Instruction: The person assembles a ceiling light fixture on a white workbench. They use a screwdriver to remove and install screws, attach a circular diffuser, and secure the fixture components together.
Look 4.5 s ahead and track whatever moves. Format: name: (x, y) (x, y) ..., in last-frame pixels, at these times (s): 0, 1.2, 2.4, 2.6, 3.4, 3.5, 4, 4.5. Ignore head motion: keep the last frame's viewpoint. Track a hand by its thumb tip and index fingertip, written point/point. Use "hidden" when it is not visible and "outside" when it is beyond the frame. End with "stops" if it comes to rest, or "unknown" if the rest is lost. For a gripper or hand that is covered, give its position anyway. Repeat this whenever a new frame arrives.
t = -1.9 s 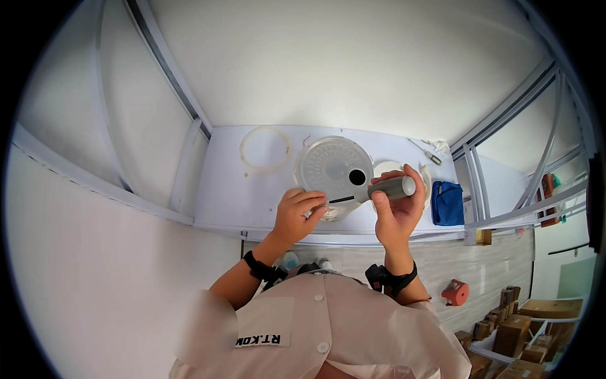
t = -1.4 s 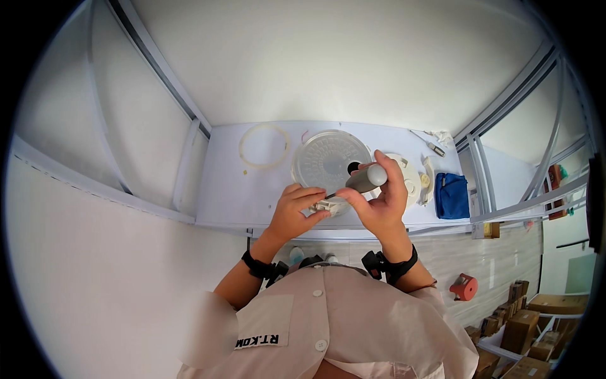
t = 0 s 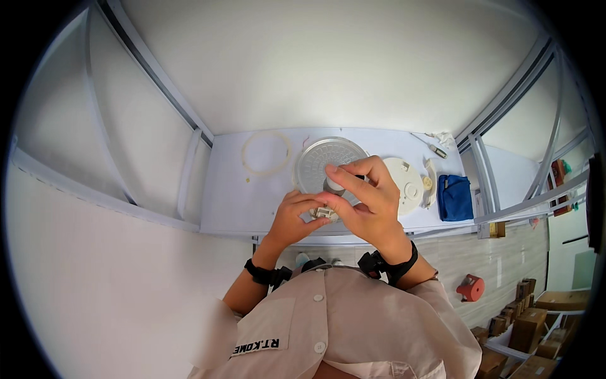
large gray-handled screwdriver: (333, 187) (341, 185) (341, 189) (342, 187) (345, 180) (344, 175) stops
left hand: (327, 221)/(326, 203) (320, 214)/(320, 209) (326, 220)/(320, 204) (326, 221)/(320, 204) (324, 211)/(318, 206) stops
right hand: (323, 198)/(328, 169) (329, 199)/(338, 160) (328, 212)/(333, 175) (339, 197)/(337, 173) (338, 188)/(343, 158) (339, 188)/(342, 158) (336, 191)/(339, 163) (335, 193)/(346, 150)

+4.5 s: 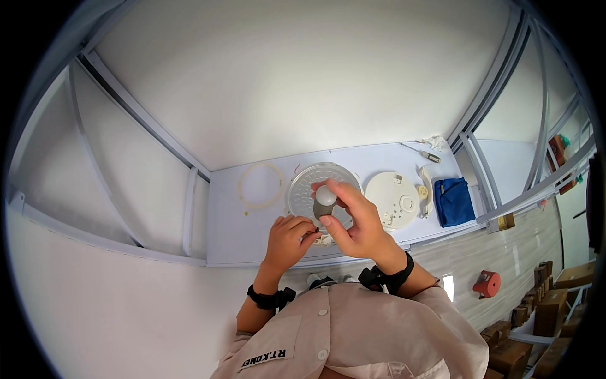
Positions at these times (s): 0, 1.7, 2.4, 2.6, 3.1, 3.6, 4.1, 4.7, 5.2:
large gray-handled screwdriver: (323, 205) (323, 208) (328, 211) (331, 208) (348, 201) (408, 210) (481, 200) (486, 200) (484, 193)
small metal screw: hidden hidden hidden hidden hidden (334, 212) (405, 216) hidden hidden
left hand: (319, 235)/(312, 232) (318, 236)/(315, 231) (317, 235)/(316, 231) (318, 235)/(316, 230) (314, 224)/(312, 219) (334, 212)/(332, 209) (400, 220)/(400, 218) (394, 223)/(391, 223) (393, 224)/(389, 220)
right hand: (318, 224)/(322, 183) (326, 223)/(320, 179) (309, 238)/(330, 174) (311, 223)/(342, 168) (335, 210)/(386, 168) (414, 206)/(463, 187) (490, 194)/(513, 181) (486, 197)/(507, 178) (485, 190)/(505, 170)

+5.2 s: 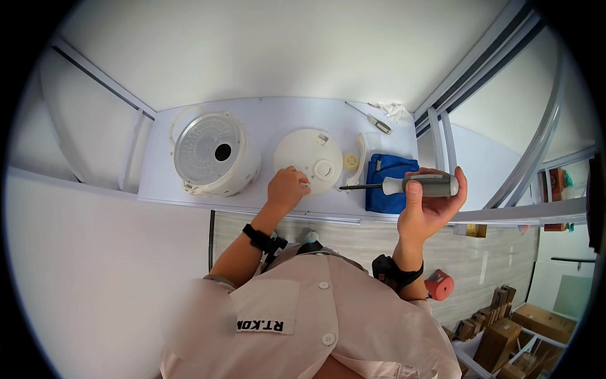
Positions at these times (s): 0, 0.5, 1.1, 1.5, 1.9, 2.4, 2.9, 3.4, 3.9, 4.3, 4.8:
large gray-handled screwdriver: (406, 186) (371, 167) (281, 154) (266, 157) (263, 158) (321, 159) (351, 178) (332, 182) (327, 184) (329, 185) (339, 180)
round embossed metal inner lid: (207, 149) (207, 149) (207, 149) (213, 148) (211, 142) (256, 131) (313, 159) (303, 162) (301, 162) (307, 163) (302, 160)
left hand: (308, 190)/(305, 184) (297, 180)/(295, 177) (214, 169)/(208, 164) (211, 171)/(186, 144) (207, 174)/(185, 139) (241, 182)/(234, 143) (296, 192)/(294, 164) (297, 170)/(289, 151) (291, 167)/(285, 146) (296, 168)/(291, 148) (297, 164)/(294, 143)
right hand: (407, 182)/(456, 166) (380, 154)/(423, 125) (265, 162)/(268, 137) (251, 159)/(264, 141) (243, 160)/(260, 140) (298, 154)/(319, 135) (336, 179)/(357, 162) (316, 190)/(340, 172) (313, 188)/(332, 173) (316, 188)/(335, 171) (325, 180)/(348, 162)

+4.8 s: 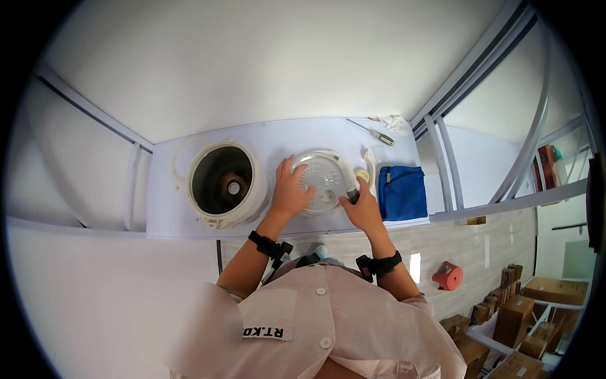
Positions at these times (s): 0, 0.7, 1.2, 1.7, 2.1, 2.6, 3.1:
large gray-handled screwdriver: (353, 196) (314, 197) (233, 226) (248, 239) (272, 238) (286, 243) (291, 246)
left hand: (311, 186)/(305, 166) (259, 220)/(258, 209) (228, 229)/(222, 208) (240, 221)/(231, 202) (244, 220)/(240, 197) (250, 219)/(247, 194) (247, 219)/(244, 200)
right hand: (340, 199)/(359, 177) (306, 205)/(314, 156) (230, 240)/(242, 193) (242, 249)/(279, 223) (270, 238)/(305, 227) (278, 240)/(321, 233) (289, 251)/(332, 242)

